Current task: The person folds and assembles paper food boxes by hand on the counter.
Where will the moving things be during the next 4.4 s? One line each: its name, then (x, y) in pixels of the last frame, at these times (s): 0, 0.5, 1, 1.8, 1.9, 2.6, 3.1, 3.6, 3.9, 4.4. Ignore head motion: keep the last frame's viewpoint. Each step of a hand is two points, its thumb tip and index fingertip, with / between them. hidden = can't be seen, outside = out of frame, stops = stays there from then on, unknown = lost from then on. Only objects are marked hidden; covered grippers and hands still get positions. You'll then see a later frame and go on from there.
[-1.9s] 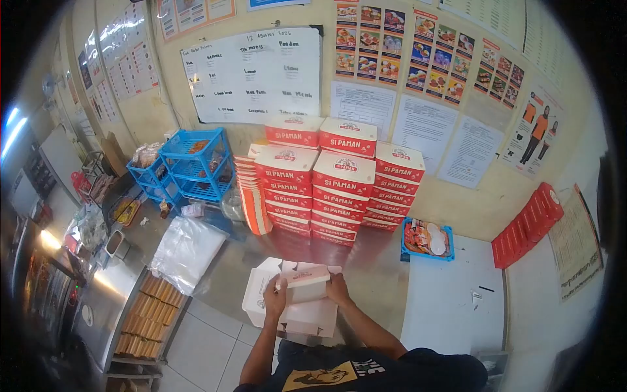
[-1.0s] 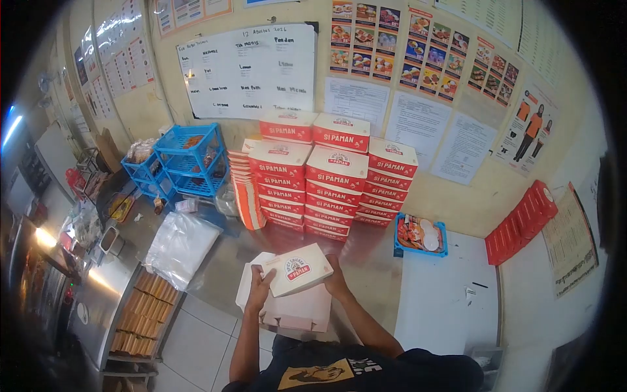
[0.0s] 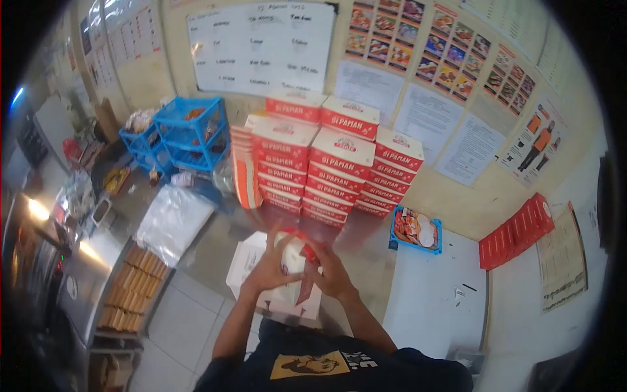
red and white paper food box: (297, 261) (322, 256) (326, 257) (324, 261) (323, 262) (324, 261) (320, 248) (338, 258) (426, 151) (404, 135)
red and white paper food box: (274, 284) (274, 284) (274, 284) (274, 284) (274, 284) (274, 284) (274, 284) (274, 284) (274, 284) (280, 271)
left hand: (304, 276)/(294, 230) (323, 281)/(296, 227) (327, 274)/(316, 230) (333, 278)/(324, 229) (334, 277)/(323, 226) (328, 262)/(310, 219) (323, 248)/(307, 229) (323, 278)/(318, 236) (296, 310)/(300, 281) (289, 306)/(291, 299)
right hand: (309, 262)/(308, 237) (328, 246)/(343, 230) (324, 268)/(339, 233) (324, 273)/(327, 254) (323, 273)/(328, 254) (333, 265)/(342, 248) (340, 253)/(353, 233) (363, 242)/(365, 225) (452, 161)/(440, 165) (448, 143)/(450, 148)

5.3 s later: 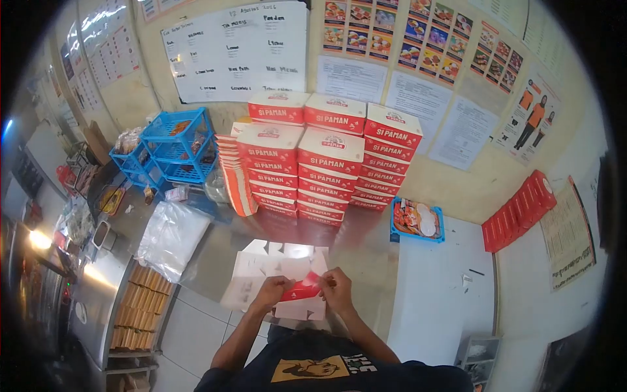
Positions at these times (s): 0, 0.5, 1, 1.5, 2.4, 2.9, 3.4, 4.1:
red and white paper food box: (282, 279) (269, 290) (272, 299) (282, 310) (273, 269) (259, 276) (253, 285) (265, 288)
left hand: (293, 283)/(295, 287) (300, 295)/(297, 293) (260, 296)/(257, 290) (293, 305)/(292, 289) (287, 259)/(290, 255) (288, 262)/(293, 260) (301, 268)/(301, 270) (319, 283)/(314, 284)
right hand: (314, 281)/(318, 283) (306, 303)/(307, 301) (305, 291)/(311, 288) (299, 297)/(303, 296) (299, 297)/(297, 280) (308, 285)/(305, 275) (309, 278)/(305, 271) (315, 273)/(318, 281)

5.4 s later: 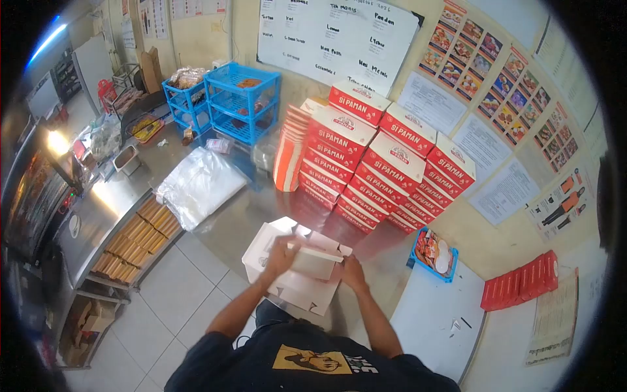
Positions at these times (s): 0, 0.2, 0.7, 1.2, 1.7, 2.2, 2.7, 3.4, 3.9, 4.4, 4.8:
red and white paper food box: (313, 261) (318, 258) (319, 252) (329, 246) (332, 249) (329, 263) (328, 271) (326, 251) (337, 128) (346, 114) (346, 115)
left hand: (300, 246)/(296, 237) (301, 253)/(295, 244) (290, 245)/(291, 238) (306, 247)/(296, 231) (307, 246)/(291, 231) (325, 281)/(320, 235) (338, 285)/(347, 246) (320, 271)/(307, 215) (316, 108)/(312, 98) (295, 99)/(293, 103) (302, 310)/(314, 293)
right hand: (339, 261)/(341, 260) (335, 264)/(336, 263) (340, 258)/(344, 254) (353, 258)/(358, 248) (361, 267)/(358, 251) (358, 265)/(361, 246) (344, 260)/(349, 244) (349, 237)/(356, 214) (349, 160)/(368, 124) (355, 129)/(366, 115) (361, 187)/(376, 173)

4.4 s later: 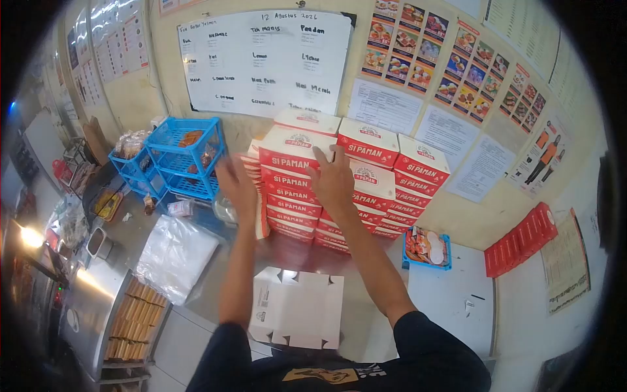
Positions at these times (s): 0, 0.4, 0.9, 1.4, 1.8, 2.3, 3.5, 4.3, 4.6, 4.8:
left hand: (236, 158)/(236, 160) (314, 351)/(320, 331) (311, 320)/(308, 320) (325, 312)/(322, 317) (326, 319)/(323, 323) (283, 325)/(280, 316) (305, 338)/(292, 329) (312, 293)/(315, 291) (311, 293)/(314, 290) (317, 294)/(318, 292)
right hand: (310, 170)/(317, 149) (334, 233)/(345, 215) (343, 338)/(341, 326) (341, 318)/(345, 319) (332, 328)/(336, 326) (335, 320)/(343, 319) (328, 301)/(347, 286) (327, 316)/(327, 304) (326, 316)/(324, 303) (325, 306)/(326, 293)

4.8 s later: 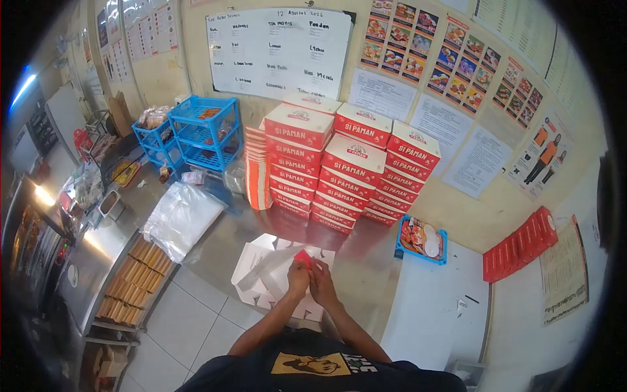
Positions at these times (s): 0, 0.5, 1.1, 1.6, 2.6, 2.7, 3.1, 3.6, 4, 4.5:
red and white paper food box: (279, 269) (296, 265) (294, 273) (275, 279) (280, 284) (281, 287) (293, 272) (297, 271) (295, 271) (300, 251)
left hand: (305, 261)/(307, 260) (320, 275)/(319, 280) (307, 274)/(306, 285) (281, 258)/(276, 255) (282, 263)/(276, 261) (285, 264)/(276, 261) (274, 267)/(268, 256) (278, 271)/(268, 259) (272, 282)/(266, 265) (282, 263)/(263, 245)
right hand: (310, 271)/(314, 259) (321, 265)/(330, 263) (322, 283)/(332, 280) (288, 271)/(283, 251) (294, 264)/(295, 259) (298, 270)/(302, 265) (320, 270)/(323, 268) (313, 277)/(315, 270) (307, 279)/(313, 267) (320, 261)/(326, 246)

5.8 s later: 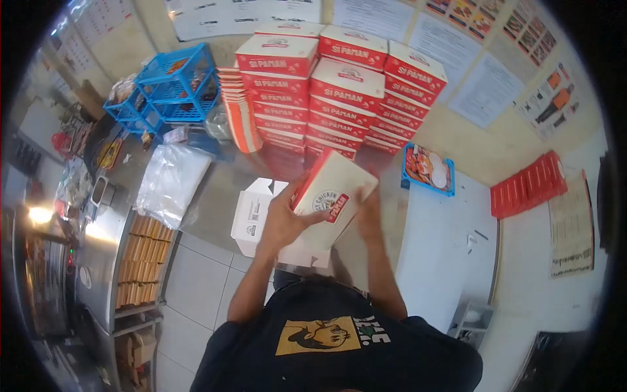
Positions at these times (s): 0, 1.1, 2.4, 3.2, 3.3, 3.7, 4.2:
red and white paper food box: (333, 196) (351, 67) stops
red and white paper food box: (279, 225) (279, 225) (284, 223) (279, 219) (280, 220) (283, 215) (288, 209)
left hand: (327, 216)/(309, 175) (299, 122)/(278, 109) (303, 227)/(300, 225) (313, 223)/(310, 227) (305, 233)/(298, 228) (280, 221)/(282, 215) (302, 252)/(289, 227)
right hand: (349, 185)/(367, 168) (383, 103)/(407, 96) (340, 235)/(337, 225) (314, 223)/(319, 221) (314, 236)/(321, 237) (309, 225)/(316, 222) (313, 205)/(331, 187)

